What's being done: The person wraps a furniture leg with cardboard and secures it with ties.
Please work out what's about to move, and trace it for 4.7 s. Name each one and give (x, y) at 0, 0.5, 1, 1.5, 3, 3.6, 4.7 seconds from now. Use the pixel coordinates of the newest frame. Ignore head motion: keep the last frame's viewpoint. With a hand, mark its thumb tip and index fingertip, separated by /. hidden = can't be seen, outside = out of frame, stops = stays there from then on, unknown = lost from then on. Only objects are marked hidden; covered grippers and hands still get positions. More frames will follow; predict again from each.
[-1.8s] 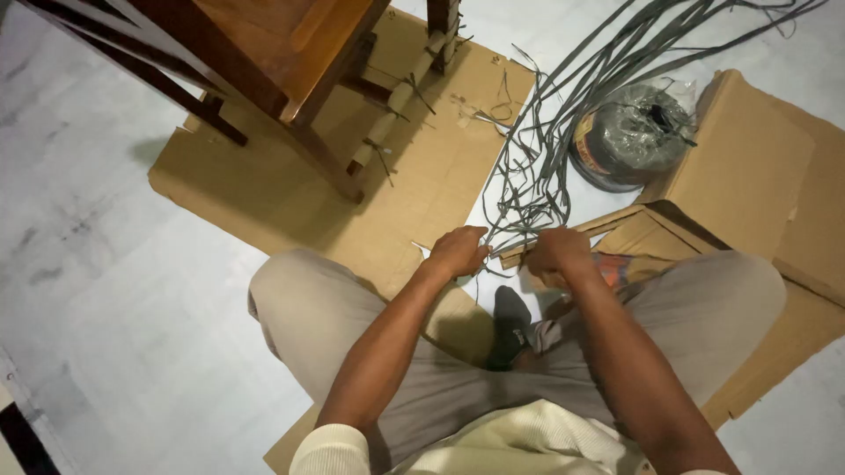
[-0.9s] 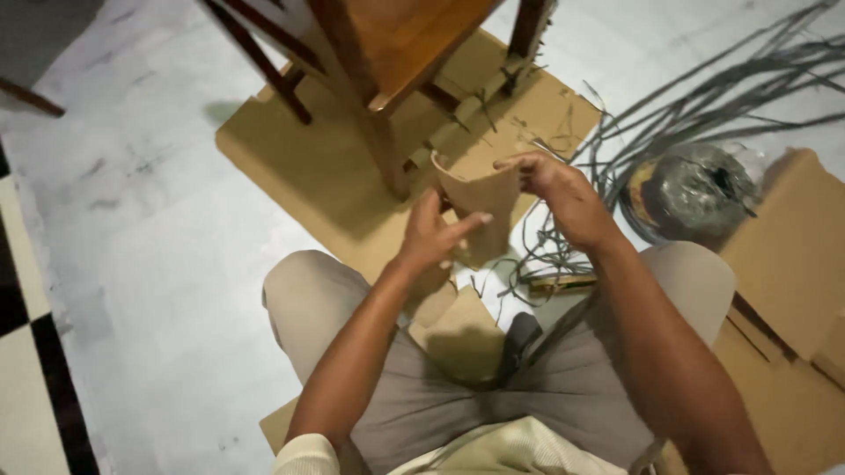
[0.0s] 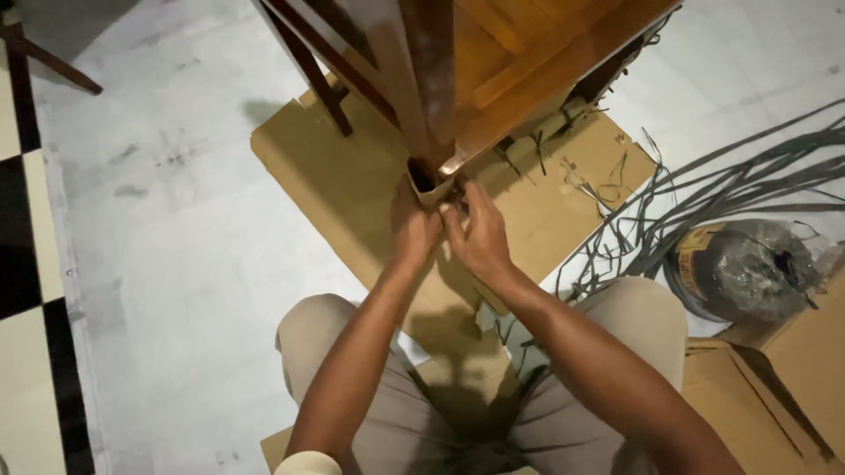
small curved cardboard piece: (433, 195) (433, 188) (440, 188) (437, 195) (447, 207) stops
short black plastic tie: hidden hidden hidden hidden hidden (573, 319) (557, 335)
left hand: (447, 202)/(428, 178) (448, 188)/(421, 161) (452, 180)/(432, 163) (455, 221)/(407, 192) (544, 326)/(539, 303) (542, 323)/(540, 295) (539, 328)/(536, 298)
right hand: (442, 207)/(455, 186) (427, 199)/(453, 203) (433, 195)/(446, 178) (432, 221)/(467, 195) (573, 344)/(576, 337) (596, 315)/(596, 313) (580, 341)/(587, 330)

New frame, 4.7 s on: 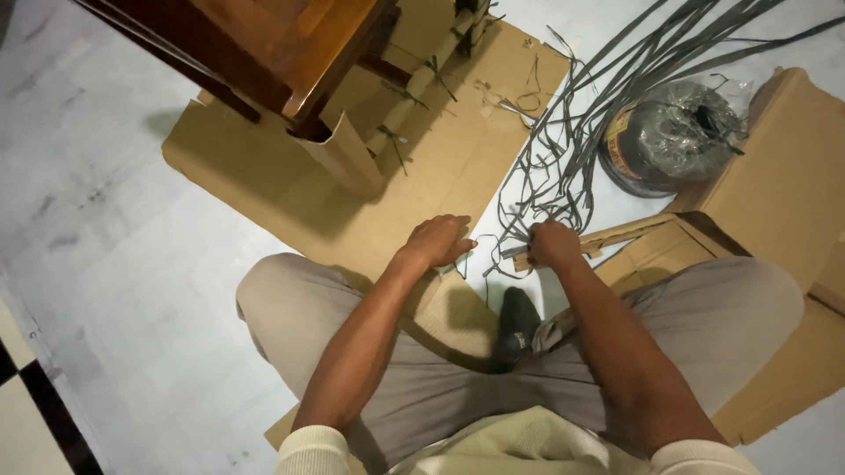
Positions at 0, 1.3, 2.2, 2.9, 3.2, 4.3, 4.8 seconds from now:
small curved cardboard piece: (343, 158) (343, 158) (343, 158) (343, 158) (343, 158) (326, 128) (325, 128)
short black plastic tie: (508, 251) (485, 217) (462, 225) (462, 186) (448, 167) (361, 113) (356, 132)
long black plastic strip: hidden (525, 131) (511, 116) (517, 111) (494, 131) stops
left hand: (473, 246)/(467, 218) (489, 226)/(492, 221) (461, 217)/(460, 213) (452, 176)/(454, 180) (405, 164)/(404, 160) (354, 119)/(317, 103) (356, 125)/(332, 112)
right hand: (530, 249)/(535, 237) (490, 206)/(486, 194) (556, 181)/(549, 194) (479, 198)/(476, 207) (491, 179)/(488, 190) (351, 109)/(349, 105) (327, 130)/(339, 125)

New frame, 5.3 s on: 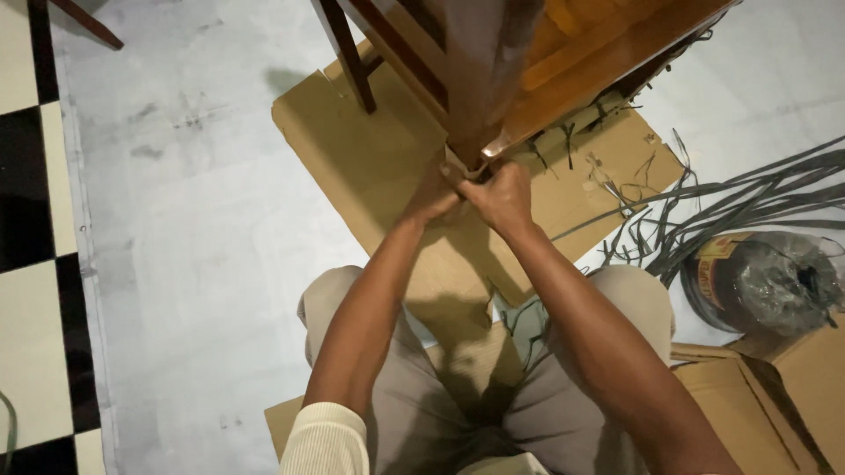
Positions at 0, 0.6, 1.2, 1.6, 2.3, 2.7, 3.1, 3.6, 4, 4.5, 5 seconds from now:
short black plastic tie: (479, 177) (462, 172) (460, 172) (467, 176) (470, 182) (474, 188) (479, 199) (479, 190) (483, 196) (481, 203) (460, 211)
left hand: (480, 174)/(474, 142) (436, 155)/(455, 127) (443, 163)/(445, 158) (449, 169)/(449, 166) (453, 183)/(453, 180) (467, 187)/(468, 183) (473, 193)/(471, 188) (472, 191)/(462, 190) (474, 190)/(463, 189) (479, 187)/(469, 188) (463, 203)/(462, 204)
right hand: (447, 174)/(475, 174) (450, 174)/(464, 152) (455, 170)/(480, 171) (468, 180)/(487, 165) (483, 185)/(488, 195) (484, 193)/(488, 200) (485, 214)/(487, 211) (529, 205)/(523, 206) (504, 225)/(499, 204) (487, 237)/(483, 227) (467, 252)/(464, 242)

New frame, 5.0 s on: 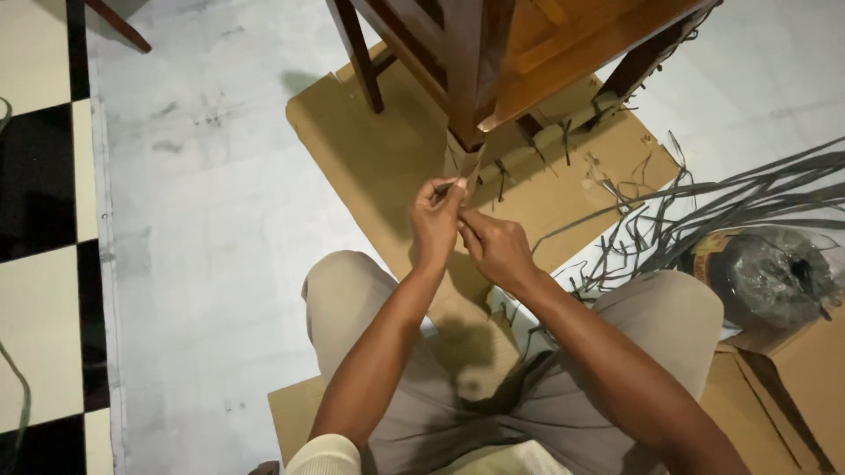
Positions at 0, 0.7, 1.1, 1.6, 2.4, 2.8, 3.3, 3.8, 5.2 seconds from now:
short black plastic tie: (457, 189) (463, 179) (464, 179) (464, 172) (467, 174) (466, 171) (468, 171) (472, 170) (467, 164)
left hand: (459, 182)/(459, 184) (461, 189)/(460, 179) (456, 186)/(454, 177) (457, 179)/(456, 173) (464, 173)/(461, 172) (449, 165)/(456, 166) (461, 169)/(462, 170) (458, 172)/(463, 172) (448, 170)/(444, 161)
right hand: (462, 225)/(460, 216) (464, 170)/(466, 172) (470, 171)/(471, 178) (474, 176)/(470, 166) (477, 184)/(470, 170) (474, 177)/(474, 170) (473, 178)/(473, 172) (477, 175)/(483, 170) (490, 170)/(497, 167)

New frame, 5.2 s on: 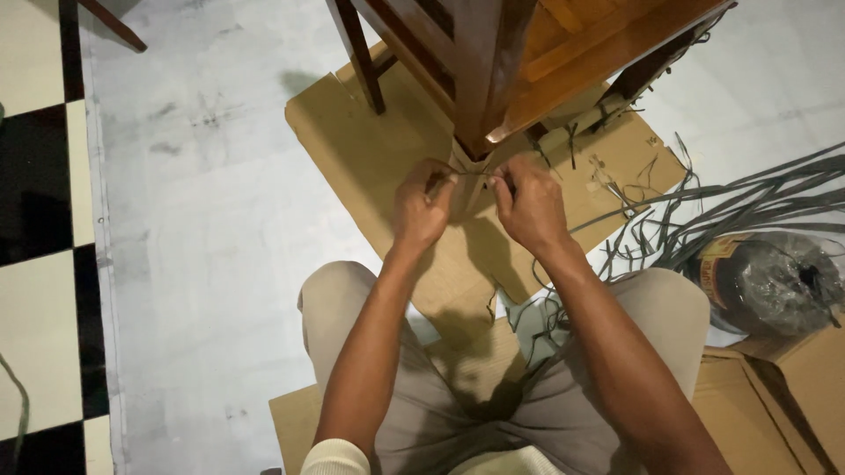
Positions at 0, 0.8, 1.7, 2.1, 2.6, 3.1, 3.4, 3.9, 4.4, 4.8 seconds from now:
left hand: (451, 179)/(448, 170) (449, 170)/(446, 164) (462, 195)/(463, 186) (461, 184)/(463, 170) (462, 184)/(464, 173) (464, 185)/(464, 175) (466, 184)/(465, 173) (452, 178)/(456, 170) (463, 183)/(465, 179) (454, 175)/(452, 174)
right hand: (495, 180)/(502, 176) (499, 176)/(503, 176) (480, 190)/(473, 182) (474, 192)/(475, 185) (479, 188)/(481, 183) (481, 184)/(484, 179) (481, 188)/(481, 178) (478, 192)/(473, 186) (474, 191)/(469, 187) (476, 195)/(475, 195)

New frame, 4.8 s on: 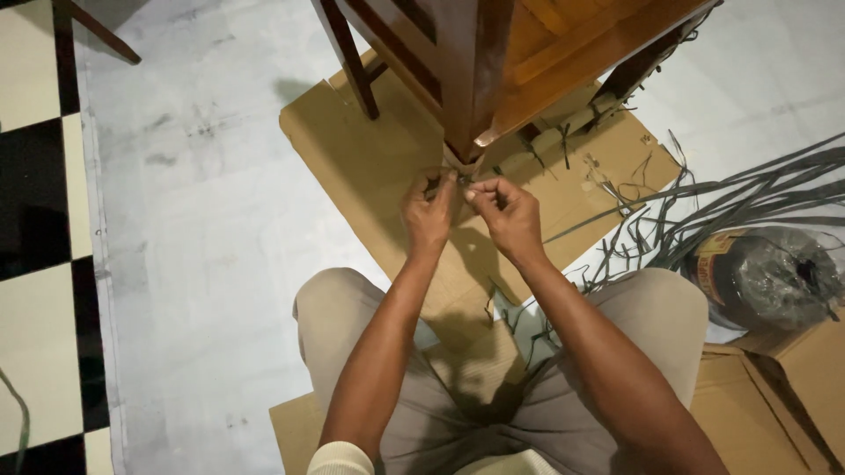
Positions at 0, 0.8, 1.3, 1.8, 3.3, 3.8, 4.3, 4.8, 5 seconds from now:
short black plastic tie: (461, 181) (461, 186) (462, 189) (463, 184) (443, 170) stops
long black plastic strip: (588, 219) (588, 219) (588, 219) (588, 219) (628, 215) (626, 217) (626, 215) (622, 216) (632, 219)
left hand: (450, 174)/(448, 173) (451, 167)/(452, 169) (467, 185)/(453, 171) (467, 189)/(454, 189) (535, 320)/(534, 303) (537, 319)/(535, 304) (535, 316)/(534, 300) (534, 315)/(534, 298) (546, 292)/(560, 276)
right hand: (472, 194)/(471, 194) (475, 209)/(479, 211) (474, 224)/(475, 218) (497, 245)/(500, 234) (582, 323)/(591, 321) (584, 339)/(591, 340) (576, 334)/(578, 335) (559, 332)/(558, 330) (571, 296)/(573, 293)

